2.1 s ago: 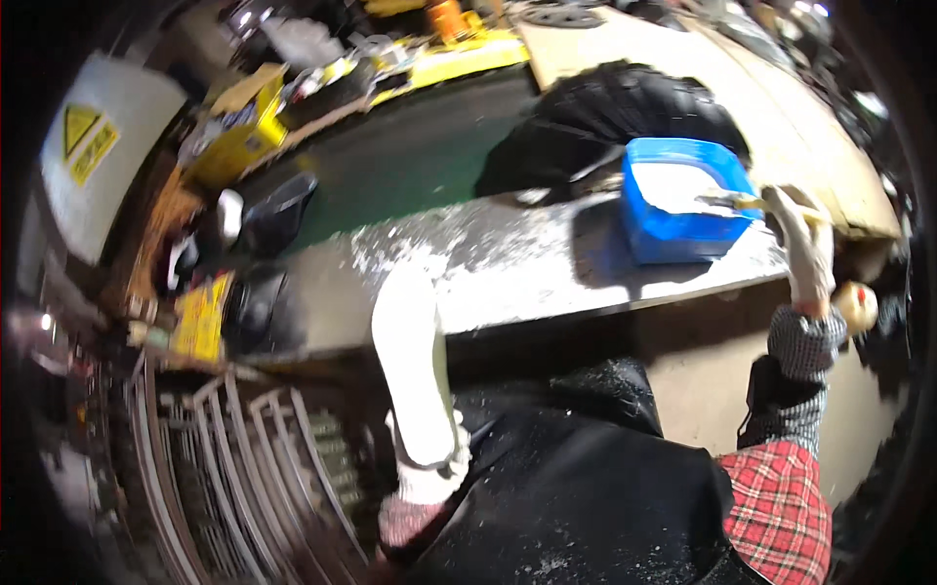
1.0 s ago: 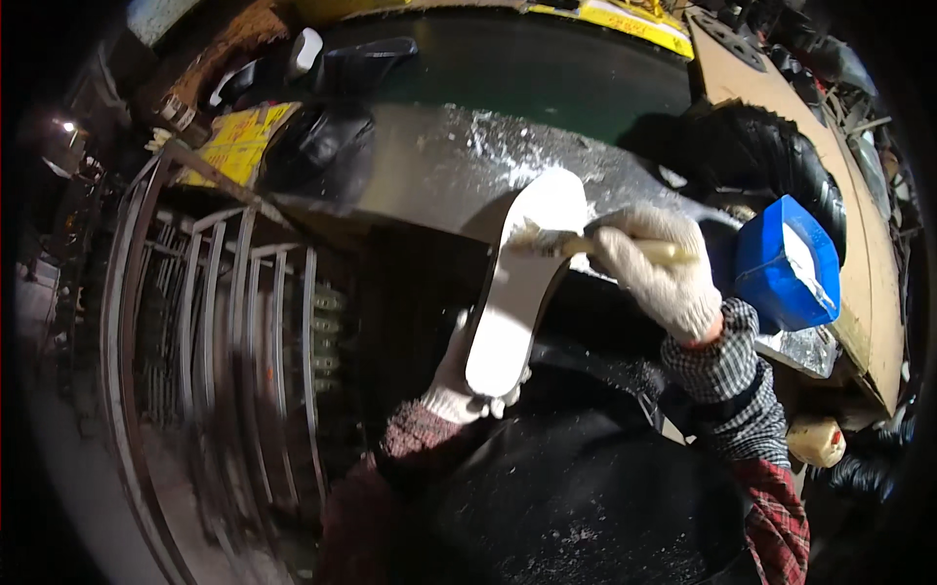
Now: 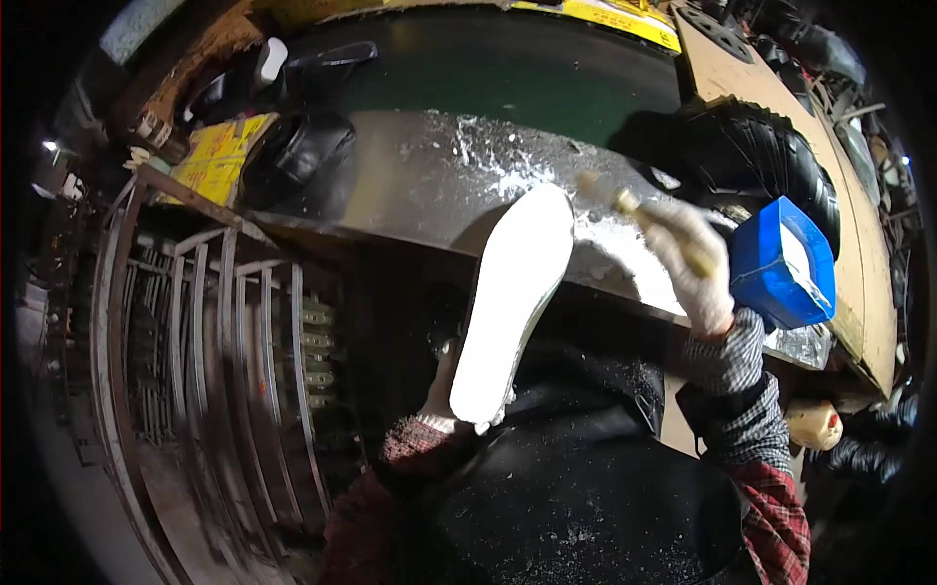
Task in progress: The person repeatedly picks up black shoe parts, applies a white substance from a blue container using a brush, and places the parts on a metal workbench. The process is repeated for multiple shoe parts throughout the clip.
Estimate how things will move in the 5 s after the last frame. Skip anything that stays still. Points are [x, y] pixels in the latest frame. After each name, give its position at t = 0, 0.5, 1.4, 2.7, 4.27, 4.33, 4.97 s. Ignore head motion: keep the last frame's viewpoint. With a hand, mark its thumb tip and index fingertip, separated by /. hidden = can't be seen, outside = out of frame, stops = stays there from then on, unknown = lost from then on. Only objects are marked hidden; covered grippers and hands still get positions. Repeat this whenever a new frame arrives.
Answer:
wooden-handled glue brush: [638, 212] [562, 245] [630, 297] [739, 263] [659, 379] [658, 383] [674, 215]
shoe last with white insole: [511, 303] [488, 291] [286, 71] stops
black shoe upper: [302, 158] [302, 158] [288, 145] [483, 270] [493, 231] [504, 243] [508, 290]
left hand: [443, 335]/[505, 342] [419, 331]/[476, 323] [289, 175]/[263, 156] [493, 313]/[481, 276] [504, 293]/[506, 268] [500, 294]/[499, 263] [539, 313]/[546, 276]
right hand: [649, 233]/[646, 209] [572, 274]/[547, 250] [639, 330]/[638, 305] [737, 316]/[750, 279] [701, 376]/[695, 348] [685, 398]/[677, 368] [681, 269]/[678, 224]

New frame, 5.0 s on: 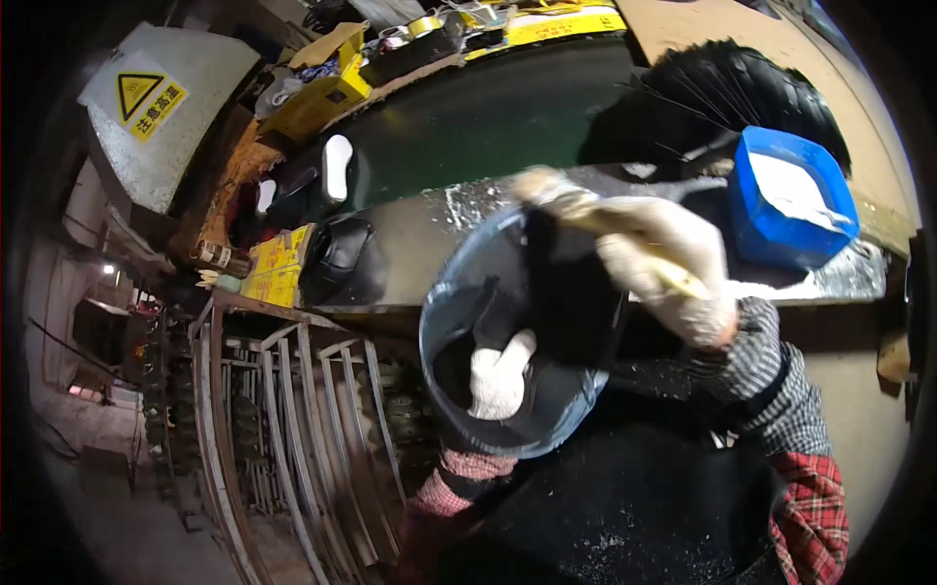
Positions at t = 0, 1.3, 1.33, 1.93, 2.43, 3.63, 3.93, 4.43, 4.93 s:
wooden-handled glue brush: [593, 219] [525, 372] [524, 372] [840, 179] [839, 231] [545, 342] [600, 403] [565, 284] [516, 327]
black shoe upper: [515, 325] [344, 167] stops
shoe last with white insole: hidden outside outside [448, 353] [506, 335] [532, 325] [534, 329] [526, 335] [448, 236]
left hand: [535, 339]/[536, 306] [394, 564]/[409, 564] [391, 562]/[407, 563] [417, 432]/[476, 348] [464, 371]/[532, 375] [481, 356]/[530, 345] [483, 357]/[525, 344] [482, 372]/[531, 367] [402, 284]/[429, 270]
right hand: [616, 267]/[605, 224] [545, 377]/[542, 354] [542, 379]/[539, 355] [847, 176]/[842, 177] [868, 231]/[854, 223] [556, 344]/[556, 340] [624, 418]/[619, 399] [591, 308]/[571, 290] [552, 361]/[522, 349]

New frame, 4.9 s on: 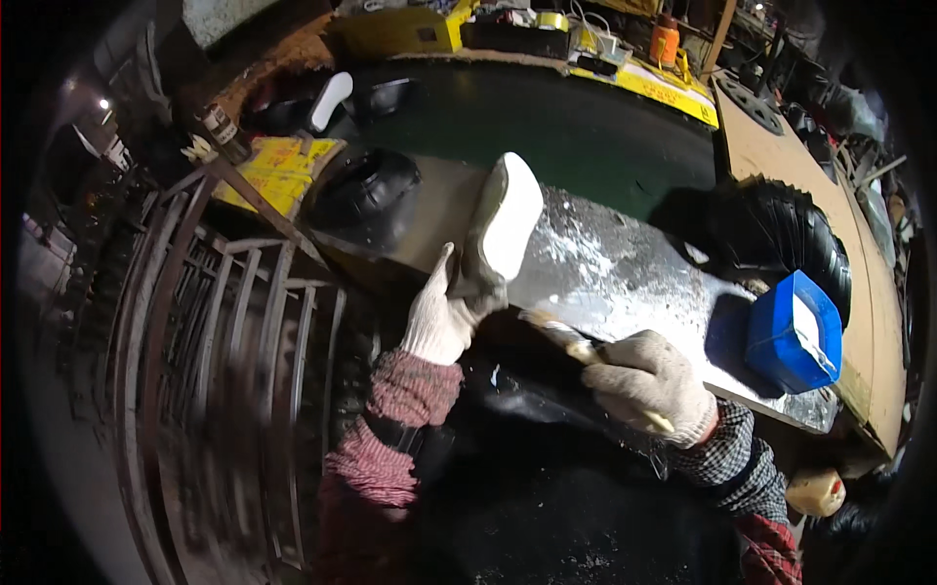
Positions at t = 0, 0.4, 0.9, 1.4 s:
wooden-handled glue brush: [586, 352] [685, 379] [700, 385] [828, 338]
shoe last with white insole: [502, 227] [495, 98] stops
black shoe upper: [366, 190] [374, 190] [557, 225] [517, 238]
left hand: [442, 254]/[475, 253] [382, 220]/[361, 193] [515, 323]/[512, 296] [499, 221]/[500, 190]
right hand: [603, 395]/[593, 377] [680, 407]/[689, 388] [688, 406]/[701, 379] [824, 325]/[822, 332]

